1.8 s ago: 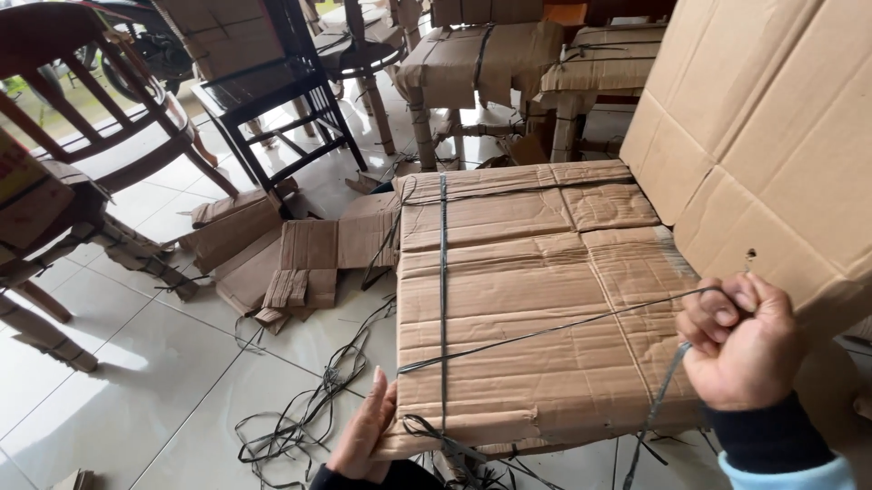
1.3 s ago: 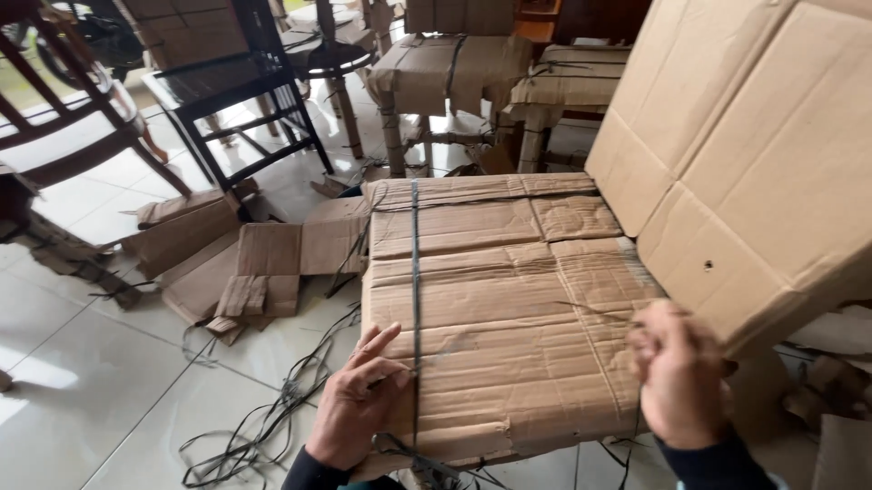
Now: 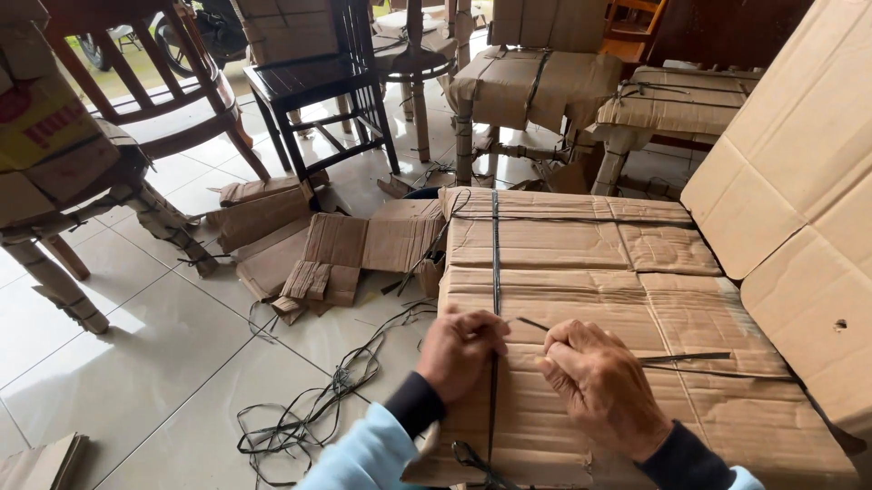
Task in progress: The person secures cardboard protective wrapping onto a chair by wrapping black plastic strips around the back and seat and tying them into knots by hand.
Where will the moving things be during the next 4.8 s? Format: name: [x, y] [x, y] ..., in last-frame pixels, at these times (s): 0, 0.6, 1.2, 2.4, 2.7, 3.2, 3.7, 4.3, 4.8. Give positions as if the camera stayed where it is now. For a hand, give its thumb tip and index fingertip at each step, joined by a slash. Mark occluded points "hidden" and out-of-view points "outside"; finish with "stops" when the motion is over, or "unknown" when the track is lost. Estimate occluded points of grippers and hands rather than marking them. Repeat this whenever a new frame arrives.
black plastic strip: [538, 327] [574, 337] [566, 320] [547, 326] [547, 329] [526, 338] [489, 339] [491, 331] [493, 332]
left hand: [502, 328]/[504, 336] [525, 316]/[536, 307] [523, 320]/[533, 326] [526, 308]/[531, 345] [504, 315]/[508, 332] [469, 331]/[476, 346] [418, 330]/[436, 344] [437, 321]/[471, 331] [444, 317]/[444, 348]
right hand: [538, 364]/[552, 371] [484, 332]/[486, 330] [485, 288]/[488, 300] [568, 320]/[568, 334] [577, 324]/[574, 343] [564, 323]/[560, 357] [527, 330]/[535, 359] [544, 305]/[543, 314] [501, 368]/[508, 383]

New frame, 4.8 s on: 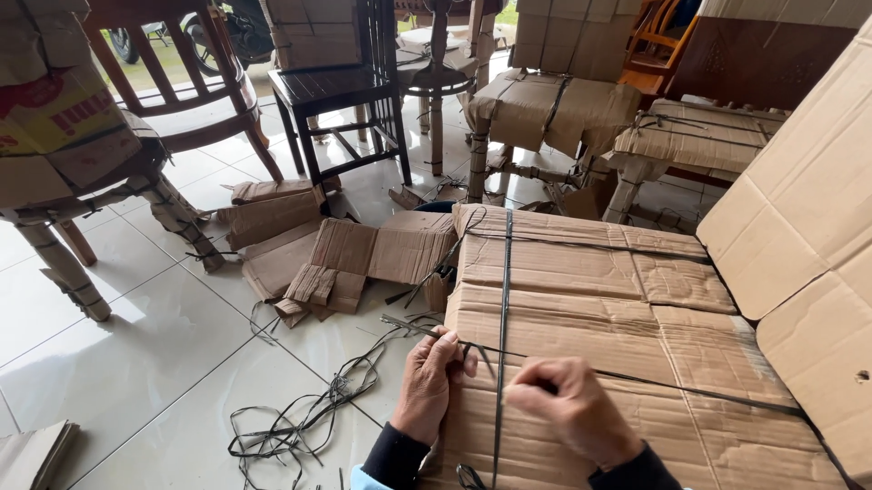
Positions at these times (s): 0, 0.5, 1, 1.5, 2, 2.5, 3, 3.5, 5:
left hand: [454, 333]/[453, 365] [452, 340]/[445, 361] [447, 342]/[441, 364] [444, 341]/[440, 364] [447, 344]/[443, 372] [447, 343]/[440, 373] [436, 347]/[430, 368] stops
right hand: [510, 391]/[517, 406] [521, 356]/[531, 363] [513, 369]/[527, 366] [510, 372]/[521, 333] [530, 349]/[533, 333] [520, 365]/[527, 365] [497, 393]/[500, 403] [497, 381]/[502, 380] [513, 376]/[509, 348]

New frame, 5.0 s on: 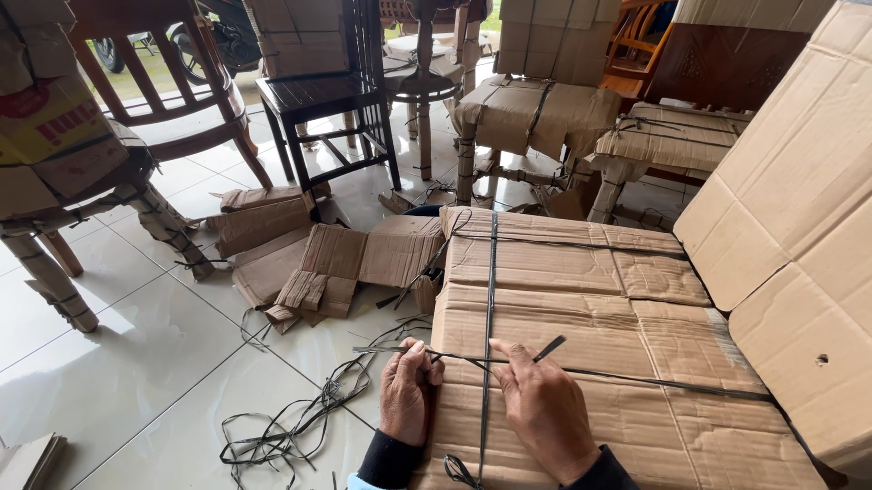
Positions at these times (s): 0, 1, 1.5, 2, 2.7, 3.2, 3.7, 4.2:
black plastic strip: [490, 361] [496, 352] [497, 351] [481, 371] [474, 369] [500, 386] [457, 356] [470, 365]
left hand: [421, 348]/[417, 370] [422, 347]/[420, 375] [420, 345]/[422, 370] [407, 357]/[416, 370] [399, 359]/[419, 363] [415, 366]/[414, 375] [392, 330]/[396, 341] [397, 319]/[398, 335]
right hand: [499, 371]/[495, 345] [516, 355]/[509, 350] [516, 349]/[509, 339] [502, 380]/[512, 383] [525, 335]/[522, 359] [422, 309]/[426, 338] [468, 338]/[469, 347] [480, 377]/[514, 384]

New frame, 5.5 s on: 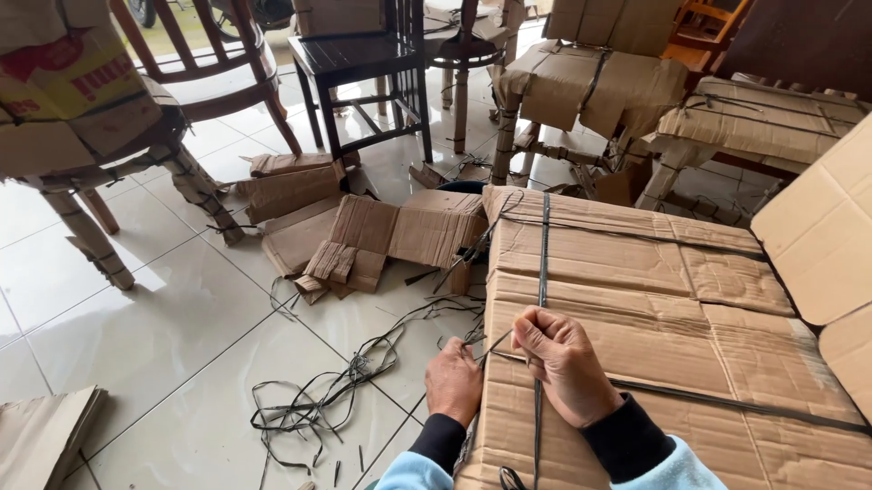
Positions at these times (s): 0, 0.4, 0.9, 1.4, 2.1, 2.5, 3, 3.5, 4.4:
black plastic strip: [504, 351] [511, 351] [514, 354] [522, 352] [534, 346] [543, 355] [530, 355] [510, 345] [511, 330]
left hand: [466, 346]/[466, 362] [455, 346]/[459, 365] [452, 336]/[459, 354] [473, 310]/[483, 318] [528, 302]/[527, 318] [543, 317]/[543, 332] [507, 303]/[505, 310] [490, 304]/[489, 312] [496, 296]/[493, 311]
right hand: [517, 320]/[522, 346] [520, 315]/[529, 341] [529, 324]/[539, 349] [548, 310]/[539, 335] [574, 285]/[574, 324] [568, 292]/[566, 310] [600, 296]/[589, 285] [517, 335]/[521, 342] [504, 330]/[506, 313]

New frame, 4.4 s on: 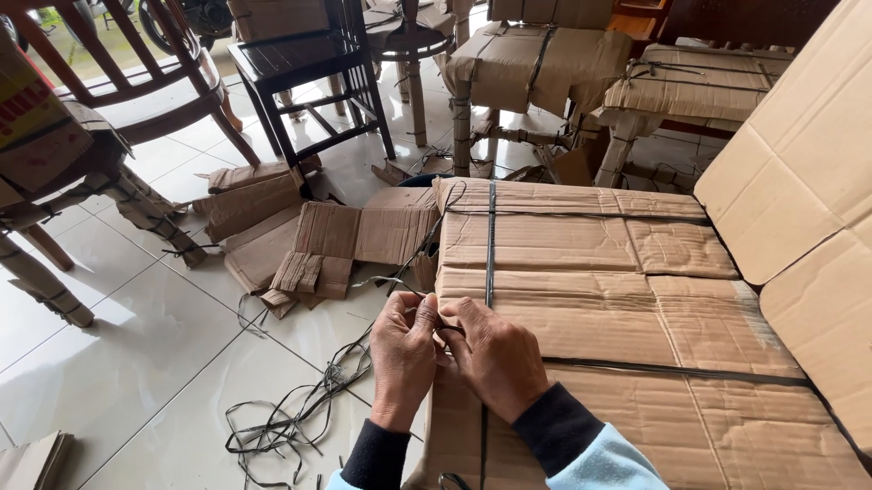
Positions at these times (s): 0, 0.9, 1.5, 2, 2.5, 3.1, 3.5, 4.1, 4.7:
black plastic strip: [450, 329] [449, 346] [454, 349] [449, 347] [463, 348] [564, 354] stops
left hand: [433, 295]/[432, 312] [432, 339]/[419, 323] [434, 345]/[438, 349] [398, 352]/[395, 362] [406, 331]/[398, 353] [452, 423]/[444, 395] [610, 464]/[641, 412] [618, 458]/[654, 406] [458, 316]/[443, 309]
right hand: [443, 329]/[445, 312] [447, 330]/[451, 343] [449, 326]/[459, 342] [468, 308]/[469, 335] [486, 301]/[488, 325] outside/[677, 416] [801, 478]/[733, 421] [777, 447]/[735, 402] outside/[847, 468]

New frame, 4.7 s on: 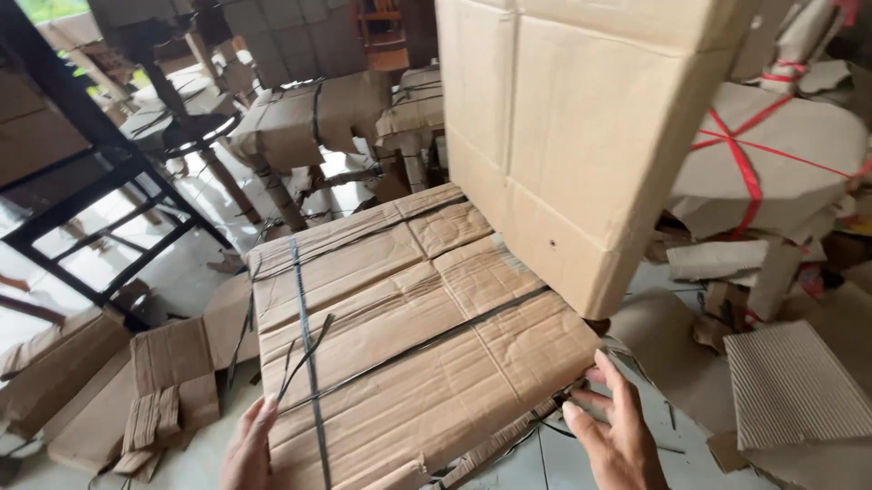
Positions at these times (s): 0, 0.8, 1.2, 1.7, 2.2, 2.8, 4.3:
cardboard-wrapped chair: [443, 293] [449, 298] [451, 287] [439, 280] stops
left hand: [270, 400]/[266, 397] [320, 428]/[338, 428] [284, 392]/[322, 372] [286, 399]/[305, 377] [318, 424]/[348, 397] [334, 425]/[358, 400] [253, 387]/[286, 386]
right hand: [575, 400]/[599, 356] [562, 380]/[600, 321] [520, 392]/[578, 333] [534, 358]/[567, 310] [563, 314]/[566, 281] [577, 298]/[574, 271] [563, 347]/[571, 298]

